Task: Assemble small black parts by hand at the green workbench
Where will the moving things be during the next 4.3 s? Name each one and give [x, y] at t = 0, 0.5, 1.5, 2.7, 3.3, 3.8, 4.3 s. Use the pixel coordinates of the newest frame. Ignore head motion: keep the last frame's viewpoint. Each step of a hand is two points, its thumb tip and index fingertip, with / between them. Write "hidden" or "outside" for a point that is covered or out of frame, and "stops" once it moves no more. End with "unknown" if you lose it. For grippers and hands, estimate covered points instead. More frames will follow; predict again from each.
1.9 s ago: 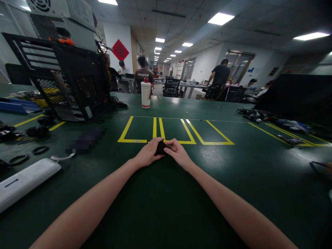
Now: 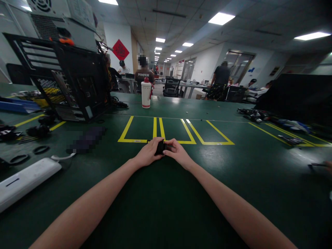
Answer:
black cylindrical threaded part: [160, 147] [159, 147] [160, 148] [160, 148] [155, 145] [148, 146] hidden
black ring nut: [164, 147] [164, 147] [164, 147] [165, 148] [169, 149] [169, 154] hidden
left hand: [163, 156]/[165, 140] [163, 156]/[165, 140] [163, 156]/[165, 140] [162, 156]/[165, 140] [158, 151]/[157, 136] [152, 151]/[151, 138] [172, 162]/[182, 149]
right hand: [166, 151]/[166, 145] [166, 151]/[165, 144] [166, 151]/[166, 144] [166, 149]/[167, 143] [169, 157]/[168, 142] [187, 166]/[184, 150] [214, 162]/[210, 156]

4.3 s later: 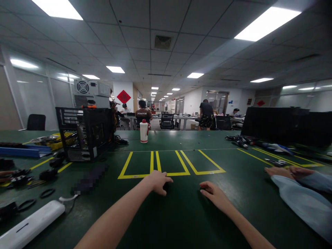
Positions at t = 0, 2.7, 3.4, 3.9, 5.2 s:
black cylindrical threaded part: hidden [110, 220] [152, 180] stops
black ring nut: hidden [185, 195] [157, 180] stops
left hand: [166, 194]/[174, 180] [115, 224]/[119, 206] [157, 186]/[157, 172] [159, 189]/[158, 171] [159, 189]/[158, 171]
right hand: [203, 191]/[200, 186] [181, 194]/[178, 190] [159, 181]/[157, 175] stops

